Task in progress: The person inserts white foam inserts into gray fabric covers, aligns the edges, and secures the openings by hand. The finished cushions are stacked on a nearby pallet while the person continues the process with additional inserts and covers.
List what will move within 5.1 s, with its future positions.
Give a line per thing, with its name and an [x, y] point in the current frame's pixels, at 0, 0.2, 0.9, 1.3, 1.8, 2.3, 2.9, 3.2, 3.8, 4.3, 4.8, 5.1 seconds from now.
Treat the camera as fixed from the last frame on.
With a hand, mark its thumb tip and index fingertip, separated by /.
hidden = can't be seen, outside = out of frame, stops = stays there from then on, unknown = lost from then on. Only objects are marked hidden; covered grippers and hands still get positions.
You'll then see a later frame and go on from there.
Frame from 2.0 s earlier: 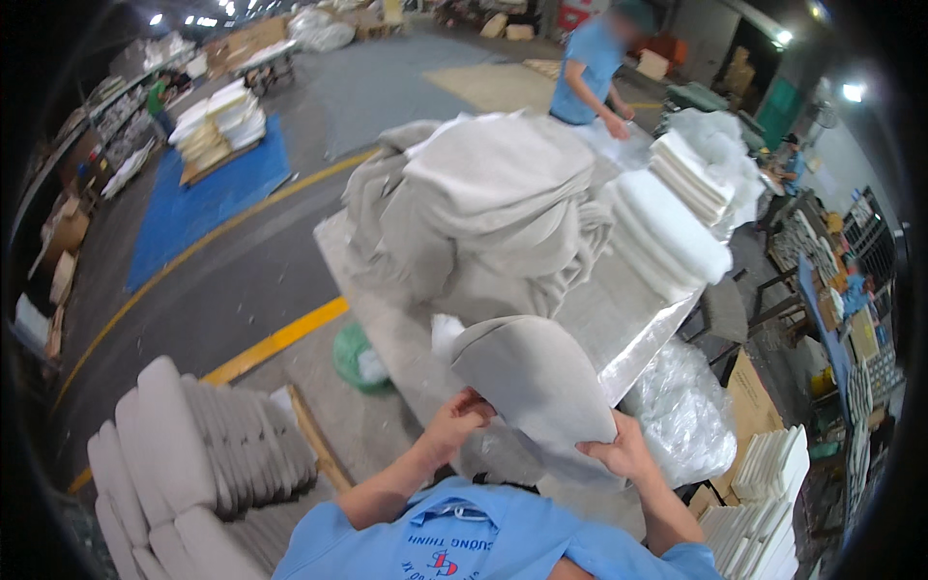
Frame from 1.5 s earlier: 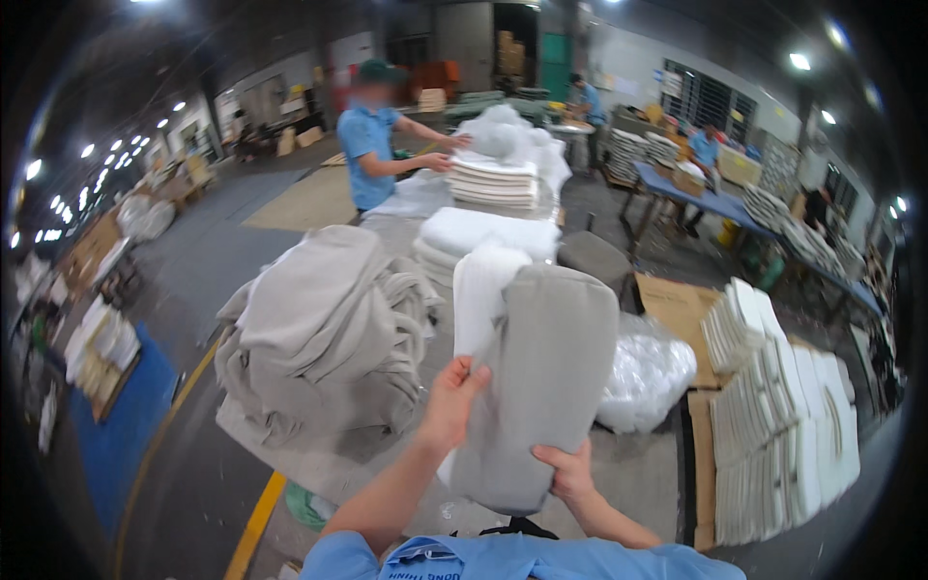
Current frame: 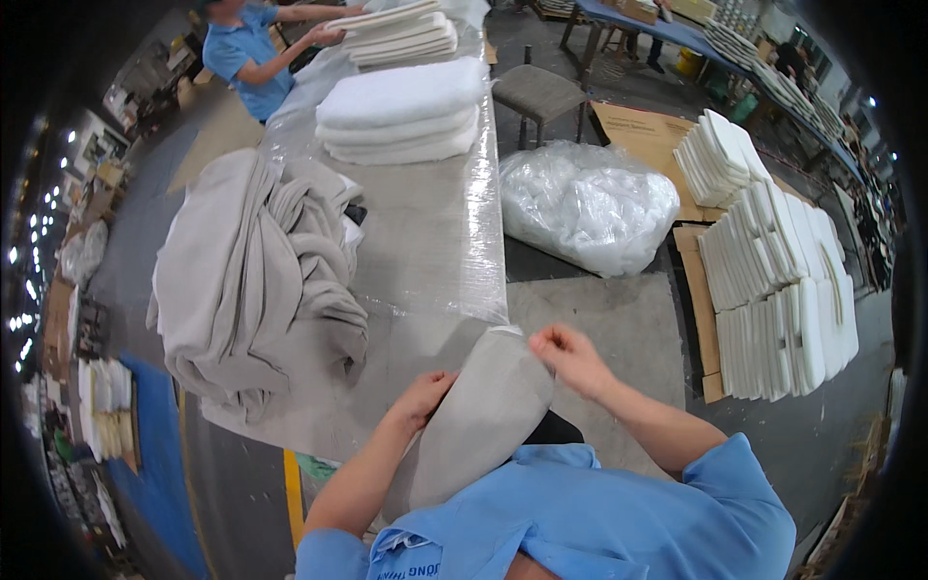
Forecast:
gray fabric-covered foam cushion: [476, 418] [481, 420] [489, 423] [495, 430] [489, 431] [479, 425] [435, 399] [443, 401] [499, 415] [516, 417] [488, 411] [473, 407]
left hand: [460, 375]/[464, 385] [469, 364]/[468, 370] [474, 391]/[473, 383] [475, 393]/[475, 383] [470, 390]/[470, 384] [473, 365]/[474, 373] [458, 338]/[463, 355] [458, 342]/[465, 358] [492, 359]/[494, 373] [503, 354]/[493, 366] [481, 339]/[473, 353] [465, 341]/[460, 356]
right hand: [527, 353]/[530, 343] [498, 324]/[497, 316] [500, 342]/[508, 348] [494, 367]/[508, 364] [486, 365]/[505, 362] [476, 352]/[485, 353] [481, 358]/[489, 351] [493, 354]/[485, 361] [530, 344]/[511, 353] [528, 358]/[509, 370] [517, 355]/[497, 366] [517, 347]/[500, 360]

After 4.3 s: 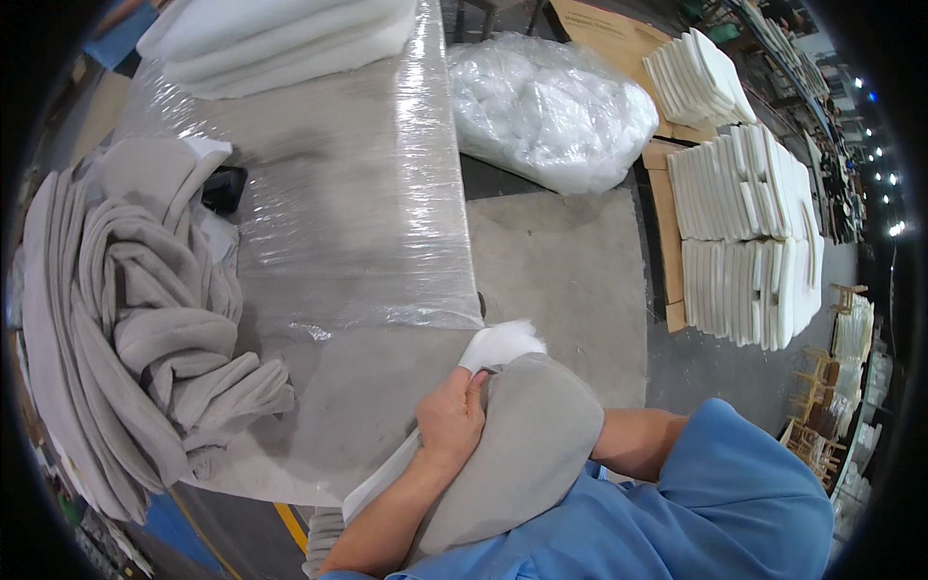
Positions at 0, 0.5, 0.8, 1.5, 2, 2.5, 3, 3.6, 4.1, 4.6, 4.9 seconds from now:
gray fabric-covered foam cushion: [508, 449] [471, 447] [453, 447] [488, 448] [490, 449] [501, 459] [502, 471] [506, 458] [511, 456] [496, 457] [488, 455]
left hand: [483, 375]/[470, 389] [448, 355]/[438, 371] [425, 356]/[420, 376] [469, 352]/[457, 373] [481, 363]/[468, 369] [513, 384]/[497, 382] [522, 386]/[507, 386] [531, 362]/[508, 372] [525, 357]/[512, 364] [520, 365]/[503, 364] [517, 362]/[501, 357]
right hand: [508, 357]/[485, 374] [494, 355]/[468, 367] [493, 346]/[471, 360] [482, 369]/[475, 368] [522, 348]/[522, 348] [518, 360]/[508, 360] [534, 383]/[535, 381] [531, 356]/[540, 363] [517, 362]/[524, 366] [530, 361]/[526, 366] [519, 358]/[523, 366]

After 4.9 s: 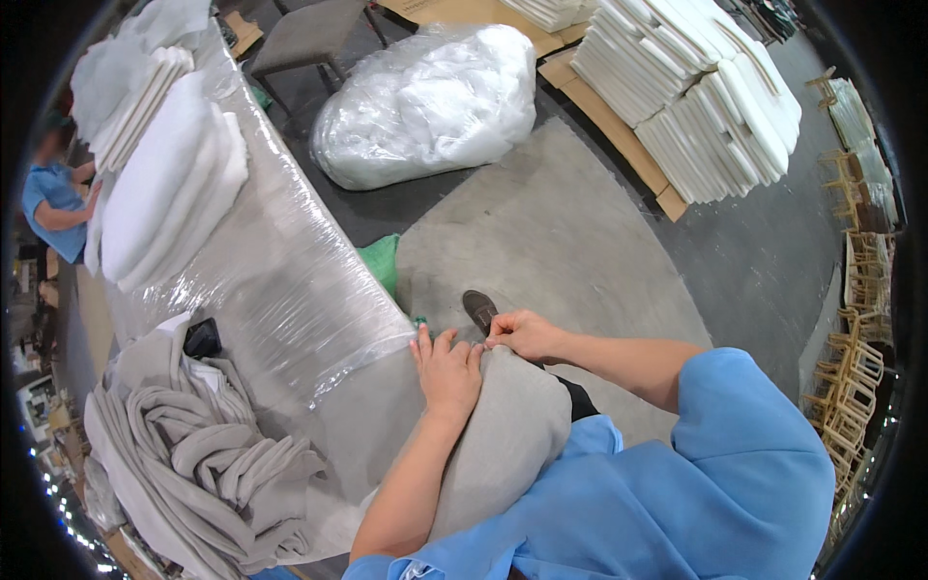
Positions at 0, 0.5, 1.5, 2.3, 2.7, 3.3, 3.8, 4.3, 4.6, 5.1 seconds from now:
gray fabric-covered foam cushion: [497, 442] [514, 444] [458, 432] [451, 461] [434, 486] [400, 441] [332, 441] [379, 472] [409, 445] [427, 448]
left hand: [480, 350]/[468, 352] [483, 345]/[474, 348] [442, 376]/[456, 376] [434, 459]/[437, 438] [361, 530]/[375, 507] [364, 478]/[361, 456] [297, 423]/[319, 396] [334, 448]/[355, 434] [352, 410]/[371, 404] [482, 319]/[459, 343]
right hand: [487, 344]/[495, 349] [489, 355]/[493, 359] [511, 325]/[491, 332] [481, 320]/[476, 337] [495, 424]/[443, 408] [499, 432]/[469, 403] [398, 433]/[391, 405] [436, 414]/[434, 428] [460, 387]/[449, 399] [462, 380]/[453, 397]

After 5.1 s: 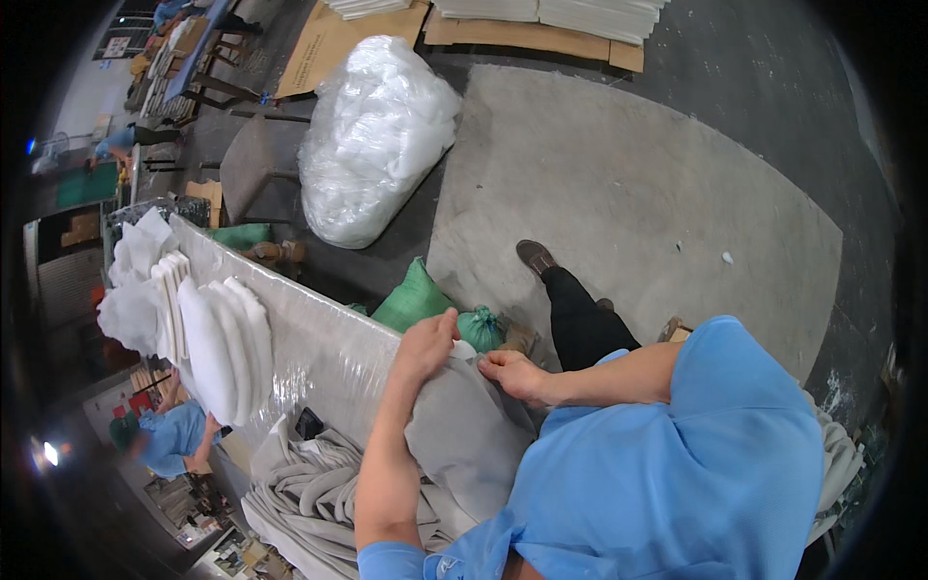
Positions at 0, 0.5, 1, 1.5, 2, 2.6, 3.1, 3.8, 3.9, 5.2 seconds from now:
gray fabric-covered foam cushion: [467, 432] [467, 431] [466, 433] [477, 434] [518, 408] [528, 401] [537, 400] [541, 399] [536, 404] [523, 421]
left hand: [450, 311]/[454, 336] [469, 350]/[455, 357] [473, 357]/[464, 363] [491, 342]/[487, 351] [506, 324]/[505, 330] [502, 324]/[501, 334] [504, 323]/[506, 327] [515, 332]/[514, 341] [512, 337]/[511, 346] [491, 412]/[498, 412]
right hand: [478, 362]/[480, 379] [475, 351]/[480, 367] [477, 354]/[477, 370] [497, 337]/[492, 354] [505, 321]/[500, 334] [500, 315]/[493, 334] [510, 322]/[505, 332] [514, 322]/[519, 336] [508, 332]/[515, 344] [452, 308]/[468, 340]

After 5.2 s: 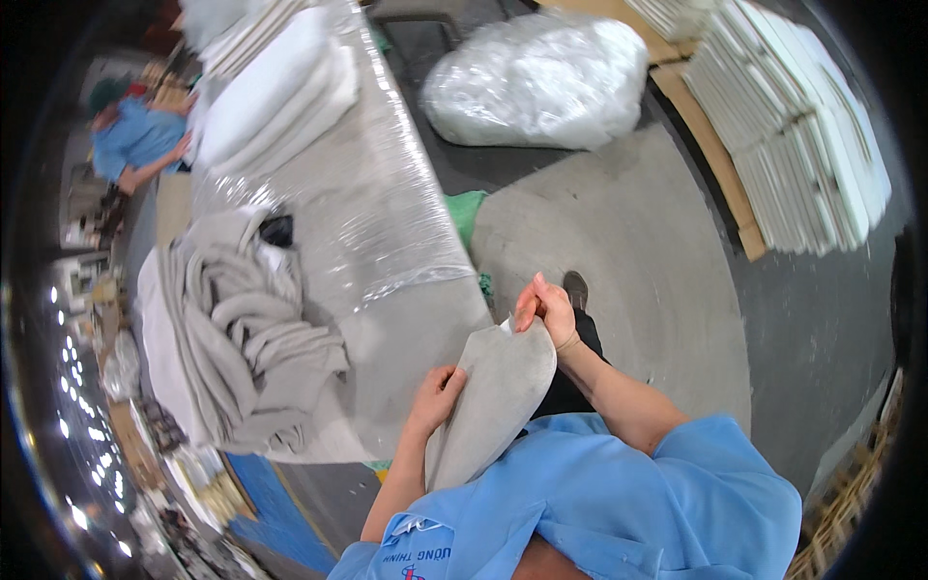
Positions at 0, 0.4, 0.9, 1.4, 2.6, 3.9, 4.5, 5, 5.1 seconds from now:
gray fabric-covered foam cushion: [490, 403] [474, 399] [502, 406] [486, 407] [480, 411] [472, 407] [491, 415] [463, 423] [467, 422]
left hand: [461, 371]/[460, 374] [415, 371]/[414, 374] [442, 422]/[437, 417] [426, 416]/[433, 424] [432, 465]/[447, 457] [428, 411]/[432, 410] [424, 413]/[425, 416] [446, 491]/[441, 486] [446, 484]/[439, 482]
right hand: [538, 272]/[521, 305] [444, 350]/[454, 332] [468, 339]/[491, 318] [441, 329]/[466, 318] [497, 321]/[513, 294] [420, 385]/[407, 366] [432, 389]/[437, 378] [471, 357]/[473, 284] [481, 363]/[483, 283]

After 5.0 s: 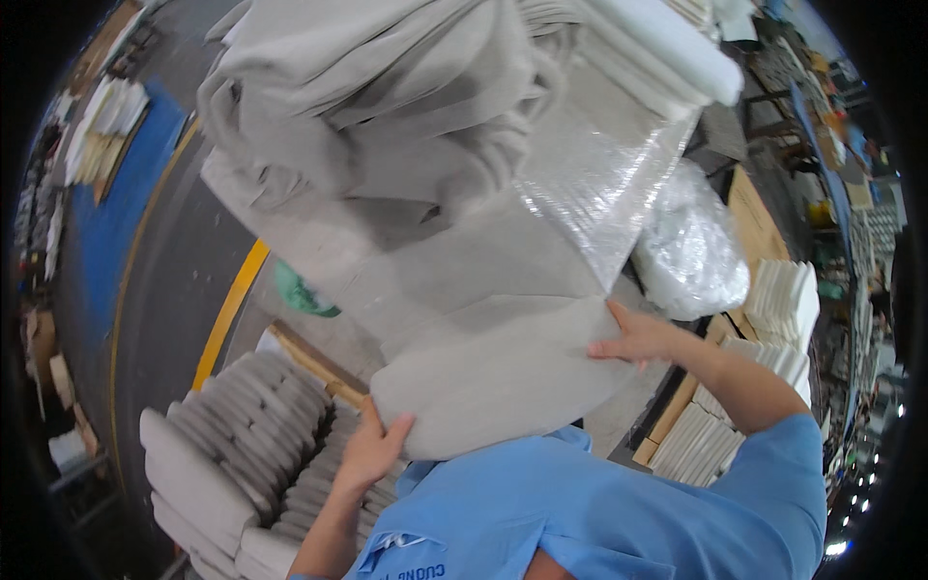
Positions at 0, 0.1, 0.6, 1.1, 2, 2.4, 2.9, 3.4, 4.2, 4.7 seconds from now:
gray fabric-covered foam cushion: [500, 377] [501, 379] [502, 388] [505, 390] [514, 322] [521, 333] [528, 327] [565, 299] [587, 320] [585, 329]
left hand: [408, 416]/[379, 396] [414, 408]/[380, 392] [397, 385]/[383, 401] [376, 360]/[383, 379] [356, 383]/[383, 357] [359, 380]/[390, 346] [375, 371]/[414, 350] [504, 351]/[513, 337] [659, 234]/[666, 222] [664, 232]/[668, 229]
right hand: [587, 348]/[607, 302] [580, 357]/[609, 308] [573, 307]/[590, 317] [585, 296]/[589, 320] [674, 247]/[633, 234] [670, 252]/[646, 257] [672, 252]/[643, 257] [687, 207]/[664, 193] [679, 236]/[657, 237] [658, 247]/[644, 262]

